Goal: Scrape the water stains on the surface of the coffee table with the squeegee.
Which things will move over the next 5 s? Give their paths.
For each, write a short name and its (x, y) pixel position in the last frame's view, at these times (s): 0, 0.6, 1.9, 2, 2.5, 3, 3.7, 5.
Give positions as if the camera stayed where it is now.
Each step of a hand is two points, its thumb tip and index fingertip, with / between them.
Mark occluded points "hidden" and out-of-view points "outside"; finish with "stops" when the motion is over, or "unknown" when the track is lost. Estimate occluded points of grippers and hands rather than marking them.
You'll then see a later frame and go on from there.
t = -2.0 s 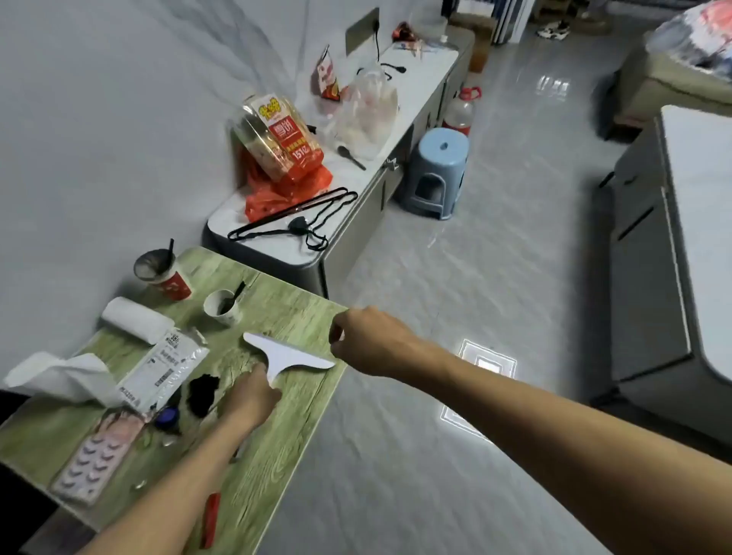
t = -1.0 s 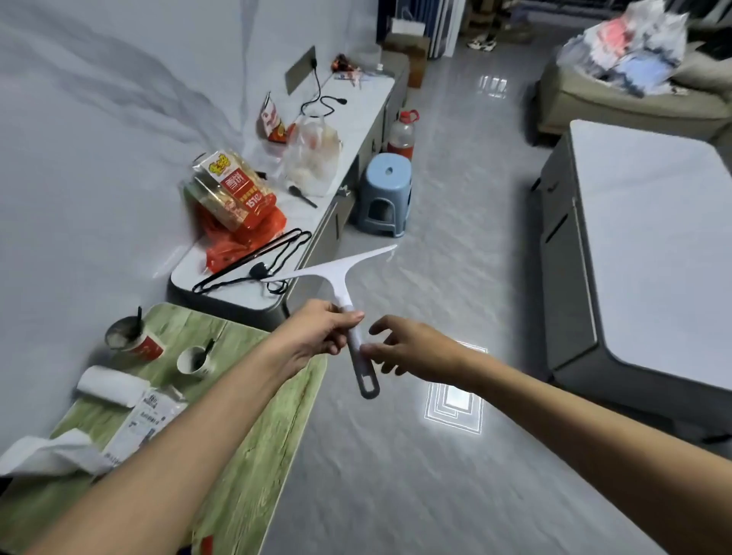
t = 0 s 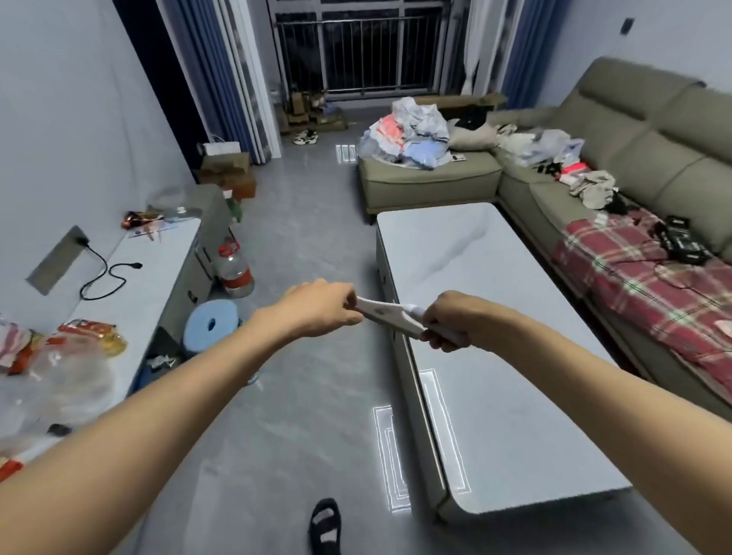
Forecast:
white squeegee: (409, 316) (428, 174) (471, 193) (479, 195) (482, 199) (496, 206) (489, 200) (446, 210)
left hand: (363, 313)/(353, 306) (401, 174)/(399, 175) (432, 202)/(435, 200) (435, 212)/(436, 207) (436, 218)/(437, 214) (435, 217)/(436, 214) (435, 218)/(436, 214) (412, 208)/(410, 209)
right hand: (420, 315)/(425, 328) (433, 174)/(439, 186) (471, 192)/(476, 197) (478, 197)/(481, 199) (481, 206)/(483, 206) (494, 211)/(494, 212) (485, 204)/(488, 207) (452, 212)/(452, 214)

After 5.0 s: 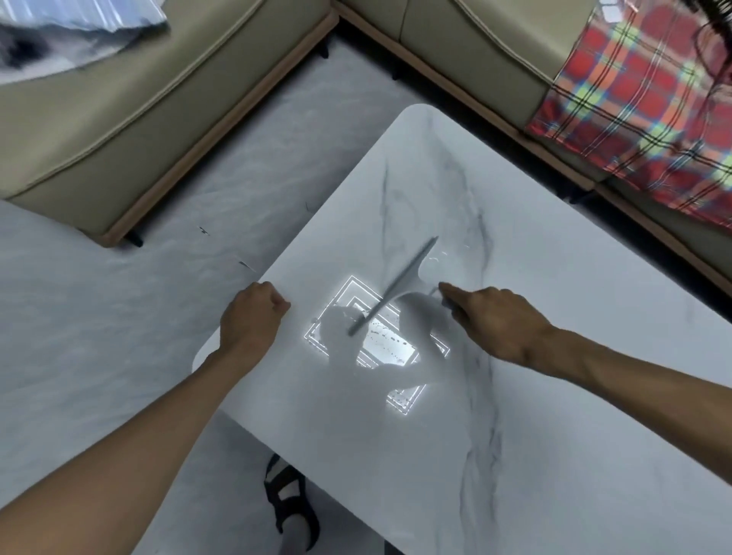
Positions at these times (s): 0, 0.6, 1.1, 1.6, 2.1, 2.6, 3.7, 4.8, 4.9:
white squeegee: (419, 287) (377, 299) (224, 378) (267, 371) (378, 335) (237, 410) (410, 465) (441, 486) (386, 494)
left hand: (283, 301)/(278, 306) (252, 332)/(234, 313) (170, 354)/(171, 339) (190, 371)/(190, 333) (270, 375)/(262, 333) (193, 365)/(189, 338) (321, 430)/(313, 390) (333, 426)/(330, 414) (311, 421)/(309, 407)
right hand: (456, 306)/(445, 291) (423, 317)/(405, 299) (267, 366)/(248, 355) (314, 362)/(289, 351) (431, 343)/(411, 326) (277, 407)/(261, 392) (465, 468)/(440, 450) (490, 481)/(462, 463) (420, 482)/(397, 465)

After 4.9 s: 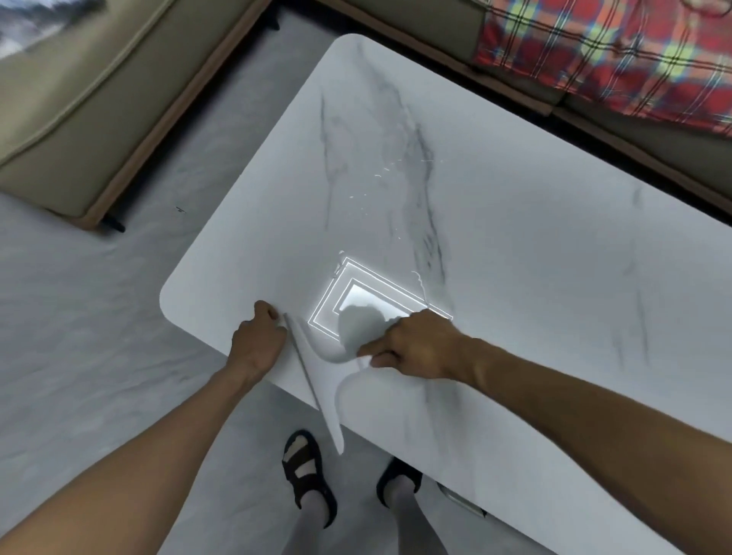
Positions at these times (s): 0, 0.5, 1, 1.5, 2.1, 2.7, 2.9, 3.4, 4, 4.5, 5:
white squeegee: (336, 371) (368, 281) (328, 182) (439, 250) (361, 120) (443, 182) (486, 185) (473, 134) (536, 110) (585, 196) (599, 205)
left hand: (268, 326)/(267, 316) (279, 325)/(267, 308) (279, 324)/(269, 309) (276, 314)/(260, 297) (366, 266)/(319, 224) (367, 264)/(320, 222) (366, 262)/(321, 221) (392, 250)/(357, 203) (398, 254)/(383, 221) (397, 243)/(378, 220) (383, 233)/(374, 251)
right hand: (365, 355)/(347, 348) (409, 279)/(397, 273) (361, 191)/(354, 181) (489, 256)/(466, 246) (389, 131)/(380, 118) (488, 191)/(470, 181) (530, 191)/(514, 181) (507, 159)/(498, 148) (553, 131)/(544, 138) (610, 214)/(597, 213) (602, 242)/(593, 248)

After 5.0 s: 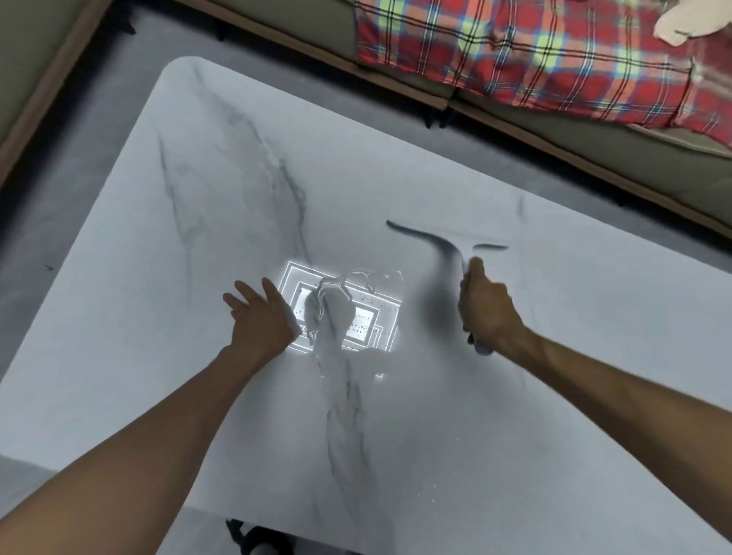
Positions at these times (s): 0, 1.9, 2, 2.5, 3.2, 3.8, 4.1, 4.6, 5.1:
white squeegee: (464, 247) (372, 205) (342, 241) (366, 342) (327, 435) (110, 511) (291, 470) (323, 520) (426, 506)
left hand: (240, 311)/(247, 320) (251, 356)/(232, 319) (251, 360)/(232, 320) (216, 402)/(218, 358) (181, 477)/(160, 435) (95, 527)/(83, 496) (187, 519)/(182, 472) (248, 525)/(234, 465) (278, 513)/(266, 467)
right hand: (471, 288)/(465, 294) (395, 223)/(389, 222) (371, 271)/(364, 253) (406, 364)/(395, 342) (381, 445)/(354, 420) (155, 500)/(149, 475) (339, 474)/(324, 450) (363, 533)/(348, 506) (476, 510)/(451, 486)

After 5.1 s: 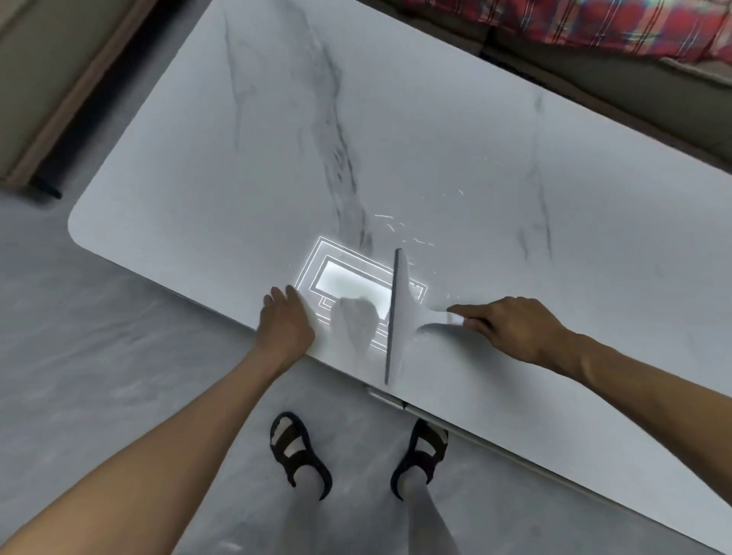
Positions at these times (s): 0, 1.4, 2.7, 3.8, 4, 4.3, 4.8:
white squeegee: (421, 316) (401, 373) (404, 297) (364, 241) (455, 206) (521, 173) (463, 119)
left hand: (291, 320)/(284, 290) (327, 323)/(308, 294) (329, 302)/(329, 288) (300, 281)/(286, 261) (357, 257)/(346, 244) (403, 254)/(356, 205) (404, 253)/(357, 204)
right hand: (465, 315)/(446, 303) (441, 366)/(422, 358) (449, 280)/(431, 278) (403, 228)/(391, 232) (500, 200)/(485, 206) (561, 168)/(548, 175) (499, 134)/(486, 124)

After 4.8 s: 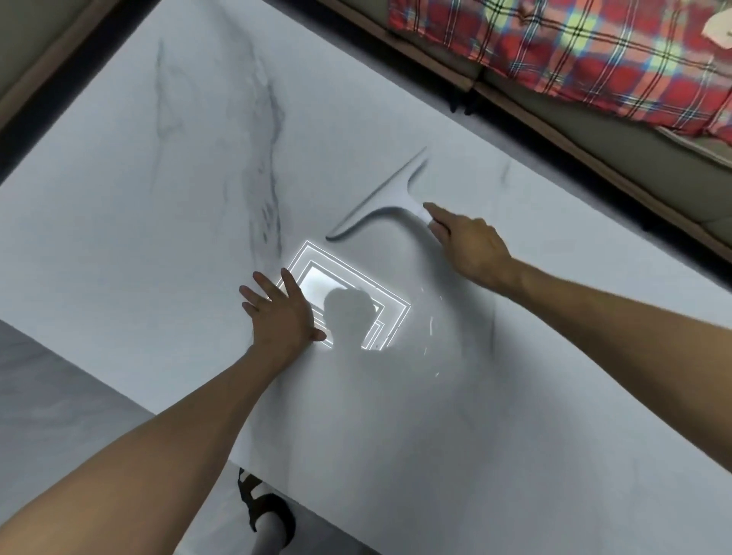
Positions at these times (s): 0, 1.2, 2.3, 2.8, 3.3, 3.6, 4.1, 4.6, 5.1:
white squeegee: (400, 198) (568, 266) (586, 217) (564, 344) (564, 196) (454, 297) (522, 345) (401, 270) (474, 439)
left hand: (327, 331)/(280, 271) (388, 296)/(361, 240) (370, 306)/(365, 271) (392, 326)/(367, 286) (374, 317)/(364, 283) (362, 332)/(358, 305) (308, 385)/(301, 346) (289, 384)/(285, 349) (273, 433)/(283, 413)
right hand: (436, 222)/(428, 204) (603, 293)/(593, 274) (583, 240)/(569, 234) (619, 382)/(599, 355) (563, 225)/(556, 210) (491, 333)/(478, 306) (571, 363)/(553, 339) (427, 304)/(422, 281) (520, 467)/(501, 434)

